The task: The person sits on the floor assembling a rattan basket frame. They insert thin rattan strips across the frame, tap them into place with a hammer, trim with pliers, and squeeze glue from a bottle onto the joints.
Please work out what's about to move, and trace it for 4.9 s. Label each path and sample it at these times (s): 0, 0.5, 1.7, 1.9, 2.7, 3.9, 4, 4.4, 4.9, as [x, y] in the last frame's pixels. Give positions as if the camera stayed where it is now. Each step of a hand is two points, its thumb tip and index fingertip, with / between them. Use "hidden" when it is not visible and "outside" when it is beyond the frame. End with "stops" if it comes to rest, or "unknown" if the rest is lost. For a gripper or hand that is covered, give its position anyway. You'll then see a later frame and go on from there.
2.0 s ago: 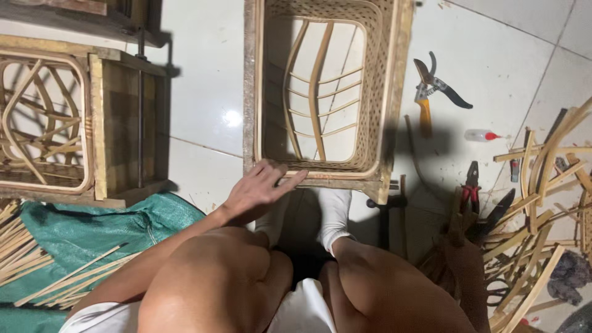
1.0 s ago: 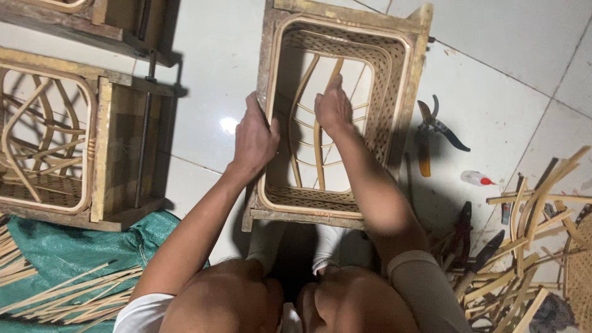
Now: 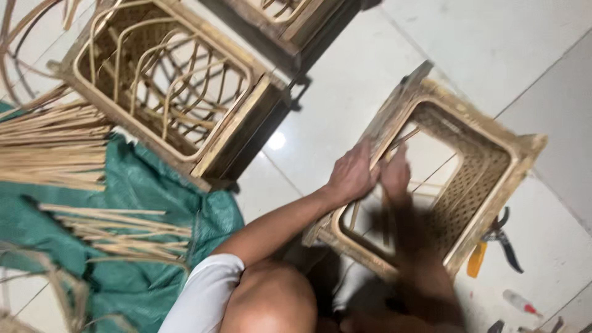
wooden mold with woven rattan basket: [427, 185] [426, 183] [422, 198] [420, 199] [421, 197] [430, 204] [430, 204] [430, 204] [423, 204]
bunch of long rattan strips: [387, 185] [388, 185] [389, 192] [383, 190] [381, 187] [387, 183] [344, 163] [284, 152] [302, 176]
bunch of short rattan strips: [421, 195] [421, 195] [421, 195] [421, 195] [421, 195] [421, 195] [421, 195] [392, 215] [390, 195]
left hand: [377, 162]/[367, 137] [374, 165]/[365, 136] [366, 173]/[361, 144] [365, 171]/[361, 142] [367, 173]/[362, 142] [402, 209]/[403, 209] [370, 189]/[372, 178] [317, 183]/[298, 182] [325, 195]/[313, 202]
right hand: [378, 152]/[403, 130] [387, 144]/[419, 128] [377, 166]/[387, 169] [378, 162]/[383, 168] [373, 177]/[380, 177] [419, 192]/[424, 174] [432, 176]/[422, 166] [362, 199]/[368, 199] [364, 191]/[369, 195]

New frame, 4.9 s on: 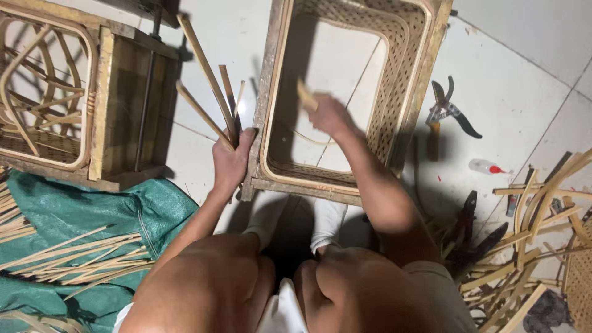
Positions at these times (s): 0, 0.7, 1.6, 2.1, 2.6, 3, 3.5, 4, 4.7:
wooden mold with woven rattan basket: [347, 93] [350, 94] [348, 93] [346, 87] [337, 109] [337, 109] [334, 102] [309, 91] [305, 81]
bunch of long rattan strips: [222, 120] [238, 120] [228, 119] [232, 114] [294, 66] [222, 50] [247, 7] hidden hidden
bunch of short rattan strips: [308, 98] [297, 126] [308, 93] [323, 75] [318, 65] [229, 75] outside hidden hidden
left hand: [250, 130]/[244, 143] [273, 146]/[259, 134] [268, 142]/[254, 129] [269, 143]/[253, 130] [317, 127]/[321, 93] [264, 68]/[270, 60] [262, 17]/outside outside [249, 189]/[257, 163]
right hand: [297, 109]/[307, 112] [305, 138]/[307, 134] [293, 63]/[289, 77] [312, 50]/[308, 77] outside outside [389, 158]/[414, 142] [375, 233]/[369, 228] [428, 271]/[429, 265]

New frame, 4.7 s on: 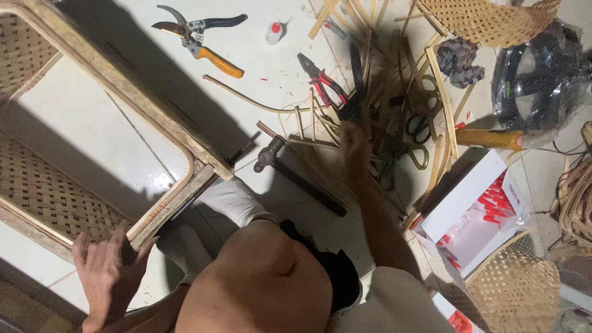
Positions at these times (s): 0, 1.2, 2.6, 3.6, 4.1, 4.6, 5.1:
wooden mold with woven rattan basket: [83, 130] [47, 138] [113, 109] [91, 118] [92, 115] [99, 124] [78, 153]
dark metal socket wrench: [348, 113] [282, 140] [258, 127] [225, 161] [234, 154] [238, 160] outside
left hand: [150, 244]/[122, 224] [122, 244]/[71, 245] [150, 233]/[141, 230] [118, 247]/[119, 250] [117, 243]/[113, 241] [129, 251]/[122, 248] outside
right hand: [344, 130]/[343, 124] [277, 150]/[272, 134] [262, 127]/[266, 124] [231, 182]/[244, 176] [234, 169]/[250, 156] [246, 161]/[242, 155] outside

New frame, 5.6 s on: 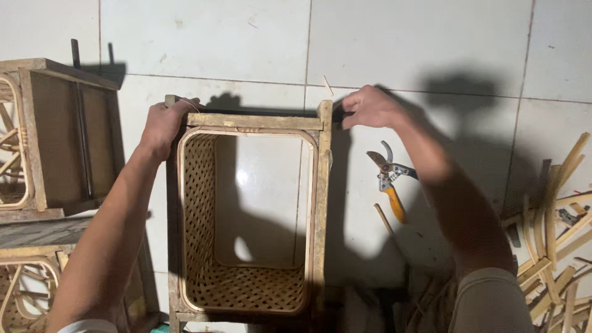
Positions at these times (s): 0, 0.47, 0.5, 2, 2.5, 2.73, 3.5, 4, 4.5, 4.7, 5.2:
wooden mold with woven rattan basket: [248, 217] [258, 216] [260, 216] [256, 210] [243, 214] [242, 213] [245, 212] [248, 210] [253, 208] [259, 206] [264, 204]
dark metal socket wrench: [342, 109] [347, 111] [346, 113] [343, 110] [337, 114] [337, 116] [400, 136] stops
left hand: [190, 105]/[198, 108] [194, 105]/[203, 110] [195, 104]/[203, 110] [198, 96]/[207, 105] [184, 104]/[198, 109] [184, 103]/[194, 108] [186, 102]/[198, 105] [189, 98]/[204, 104] [196, 98]/[207, 98] [203, 91]/[212, 96] [204, 90]/[214, 89]
right hand: [345, 126]/[344, 116] [354, 126]/[354, 128] [357, 124]/[356, 126] [350, 120]/[348, 103] [350, 121]/[342, 106] [348, 124]/[344, 114] [345, 123]/[337, 112] [342, 111]/[337, 107] [348, 108]/[339, 104] [348, 101]/[340, 96] [343, 103]/[340, 101]

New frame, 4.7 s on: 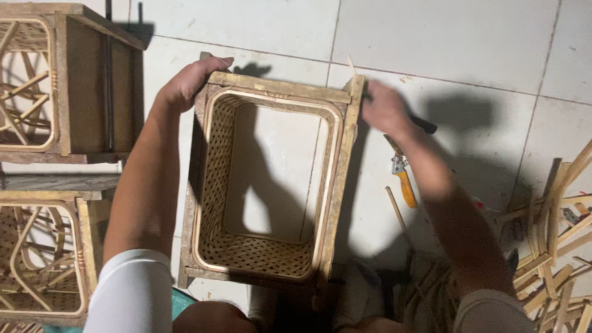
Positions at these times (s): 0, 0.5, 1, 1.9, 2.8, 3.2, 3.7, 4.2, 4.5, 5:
wooden mold with woven rattan basket: [270, 183] [274, 182] [278, 168] [289, 156] [283, 156] [275, 159] [252, 157] [308, 146] [309, 147] [309, 142]
dark-handled hammer: [386, 293] [386, 293] [386, 293] [386, 293] [386, 293] [386, 293] [386, 293] [413, 300] [375, 269] [400, 284]
left hand: [228, 60]/[235, 68] [230, 59]/[237, 62] [231, 50]/[232, 71] [234, 251]/[226, 236] [233, 243]/[231, 235] [235, 247]/[224, 234] [210, 257]/[202, 243] [264, 234]/[251, 214] [267, 241]/[252, 214] [257, 249]/[242, 214]
right hand: [370, 86]/[362, 81] [364, 88]/[361, 86] [382, 132]/[373, 124] [350, 249]/[350, 246] [354, 241]/[354, 228] [348, 264]/[346, 249] [378, 291]/[378, 276] [399, 302]/[395, 288] [374, 285]/[374, 273] [401, 304]/[400, 300]

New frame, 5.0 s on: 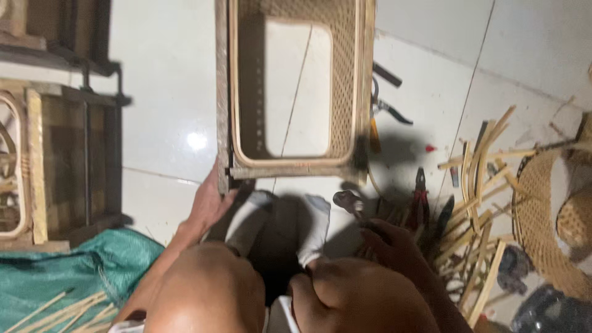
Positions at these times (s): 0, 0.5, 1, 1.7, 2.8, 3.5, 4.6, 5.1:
wooden mold with woven rattan basket: [294, 81] [297, 88] [271, 103] [290, 94] [290, 91] [292, 85] [283, 89] [289, 57]
dark-handled hammer: [365, 218] [384, 128] [364, 254] [347, 240] stops
dark-bladed knife: [443, 219] hidden hidden [451, 233] [378, 168] [281, 179] [353, 134] hidden
left hand: [233, 188]/[221, 149] [236, 194]/[221, 155] [227, 193]/[221, 181] [243, 182]/[247, 168] [239, 187]/[251, 168] [254, 180]/[237, 145] [268, 201]/[252, 157] [285, 157]/[270, 116]
right hand: [366, 234]/[364, 233] [382, 152]/[380, 140] [330, 262]/[334, 252] [440, 248]/[445, 250] [390, 173]/[399, 178] [313, 197]/[307, 179] [403, 164]/[403, 170] [401, 261]/[401, 261]

